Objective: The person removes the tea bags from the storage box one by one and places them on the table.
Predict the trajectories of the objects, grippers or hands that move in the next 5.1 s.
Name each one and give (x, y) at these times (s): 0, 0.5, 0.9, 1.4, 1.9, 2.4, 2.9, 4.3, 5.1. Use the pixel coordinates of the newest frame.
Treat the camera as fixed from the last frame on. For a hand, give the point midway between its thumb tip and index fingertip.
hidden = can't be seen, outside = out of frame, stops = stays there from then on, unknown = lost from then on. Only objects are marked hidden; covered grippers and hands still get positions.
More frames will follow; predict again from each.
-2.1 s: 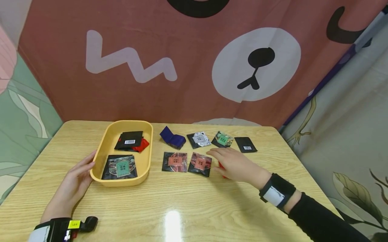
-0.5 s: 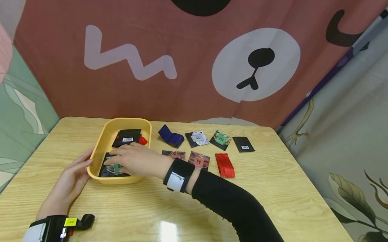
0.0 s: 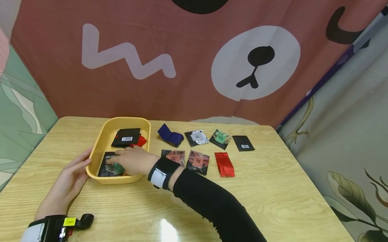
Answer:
dark tea bag with teal label: (115, 167) (114, 167) (112, 163) (117, 154) (137, 153) (175, 159) (205, 160) (244, 164) (244, 168)
right hand: (115, 170) (115, 171) (112, 168) (115, 158) (135, 157) (173, 162) (204, 163) (243, 165) (243, 169)

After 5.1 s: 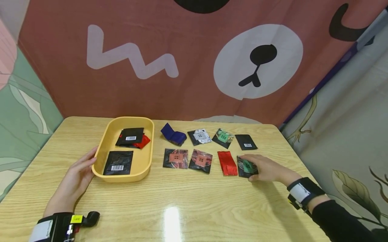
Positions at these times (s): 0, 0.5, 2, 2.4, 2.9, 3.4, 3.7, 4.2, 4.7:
right hand: (246, 168) (235, 164) (145, 163) (126, 166) (116, 169) stops

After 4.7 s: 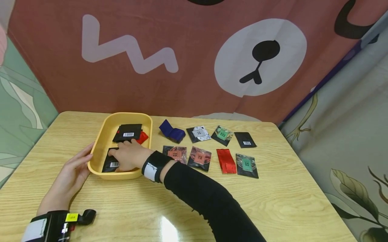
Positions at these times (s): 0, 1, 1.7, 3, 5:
large black tea bag with barcode: (112, 160) (130, 151) (166, 157) (173, 186) (173, 188)
right hand: (112, 165) (128, 152) (165, 162) (171, 191) (126, 135)

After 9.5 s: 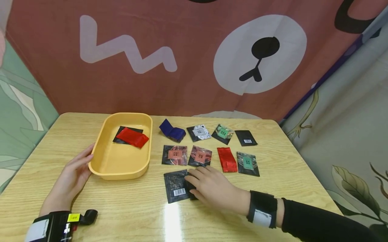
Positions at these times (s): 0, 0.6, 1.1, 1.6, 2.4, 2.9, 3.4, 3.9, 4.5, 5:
red tea bag: (133, 137) (133, 137) (133, 137) (127, 135) (124, 135) (124, 134) (145, 154) (175, 166) (202, 177) (222, 180)
right hand: (188, 185) (151, 159) (133, 141) (132, 142) (131, 139) (132, 140) (153, 160) (182, 174) (208, 183) (227, 185)

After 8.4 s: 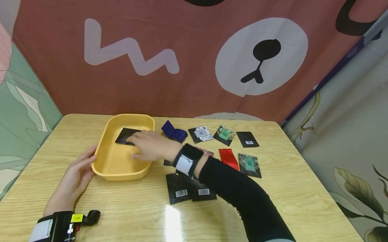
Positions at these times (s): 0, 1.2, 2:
small black tea bag with barcode: (126, 136) (117, 141) hidden
right hand: (129, 148) (121, 142) (119, 134)

